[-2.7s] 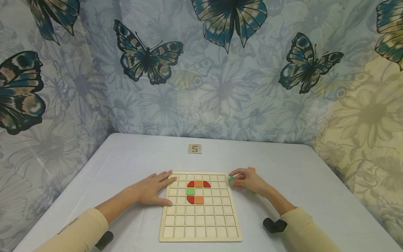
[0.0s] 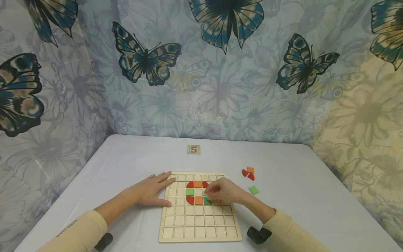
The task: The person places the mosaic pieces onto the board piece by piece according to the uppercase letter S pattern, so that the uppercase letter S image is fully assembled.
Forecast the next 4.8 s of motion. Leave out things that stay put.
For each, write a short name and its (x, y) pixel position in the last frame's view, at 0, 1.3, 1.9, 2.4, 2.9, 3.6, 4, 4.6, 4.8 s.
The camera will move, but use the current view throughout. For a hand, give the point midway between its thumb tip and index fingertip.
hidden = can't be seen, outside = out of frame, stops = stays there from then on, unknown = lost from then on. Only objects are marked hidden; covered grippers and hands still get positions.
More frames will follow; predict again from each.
light green square tile: (254, 190) (254, 190) (254, 190) (254, 191) (255, 190) (245, 187) (238, 192) (231, 196) (227, 199)
right hand: (212, 197) (249, 172) (254, 185) (257, 189) (257, 189) (250, 187) (243, 192) (236, 197) (232, 198)

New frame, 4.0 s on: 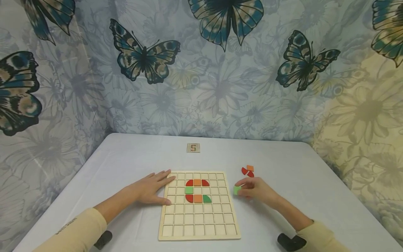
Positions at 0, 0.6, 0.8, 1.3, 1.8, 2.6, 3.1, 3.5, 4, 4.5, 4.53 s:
light green square tile: (237, 190) (231, 195) (227, 197) (218, 201) (213, 205) (208, 207) stops
right hand: (242, 190) (236, 195) (232, 197) (223, 201) (218, 204) (213, 207) (213, 207) (213, 205) (220, 186) (236, 172) (237, 172)

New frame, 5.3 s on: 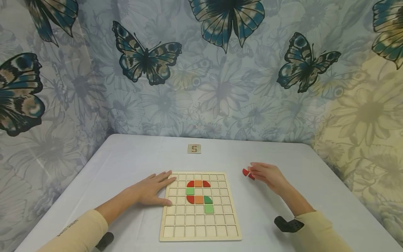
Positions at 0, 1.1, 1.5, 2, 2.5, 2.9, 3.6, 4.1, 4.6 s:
red quarter-circle tile: (251, 176) (251, 176) (252, 174) (252, 173) (251, 175) (246, 180) (235, 192) (230, 200) (225, 205)
right hand: (259, 165) (258, 172) (255, 174) (256, 175) (256, 176) (252, 179) (241, 191) (235, 198) (231, 204)

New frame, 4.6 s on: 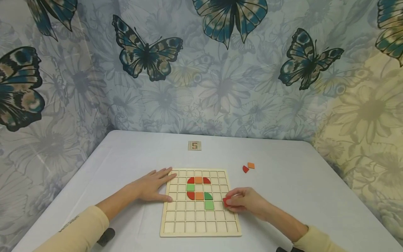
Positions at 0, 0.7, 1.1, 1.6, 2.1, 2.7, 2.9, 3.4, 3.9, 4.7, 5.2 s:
red quarter-circle tile: (225, 202) (219, 209) (215, 212) (211, 214) stops
right hand: (231, 201) (224, 208) (220, 210) (218, 213) (219, 215) (218, 214) (218, 214) (218, 211) (229, 182) (250, 159) (259, 153)

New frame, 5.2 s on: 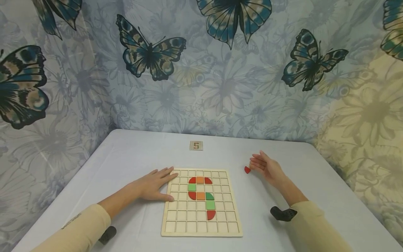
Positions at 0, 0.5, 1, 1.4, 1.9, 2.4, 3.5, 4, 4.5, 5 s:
orange square tile: (253, 166) (253, 166) (253, 166) (253, 166) (253, 166) (254, 166) (245, 169) (235, 173) (225, 179) (216, 187)
right hand: (261, 154) (265, 152) (261, 152) (259, 156) (257, 163) (257, 165) (251, 166) (240, 171) (230, 177) (220, 185)

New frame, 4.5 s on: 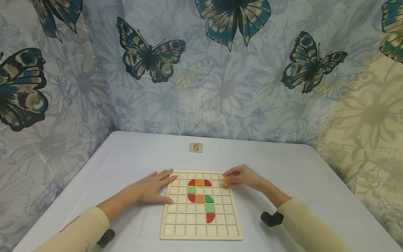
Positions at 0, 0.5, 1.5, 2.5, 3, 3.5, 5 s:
orange square tile: (225, 181) (216, 189) (205, 204) (200, 216) stops
right hand: (230, 179) (220, 187) (210, 204) (205, 216) (205, 215) (204, 213) (245, 157)

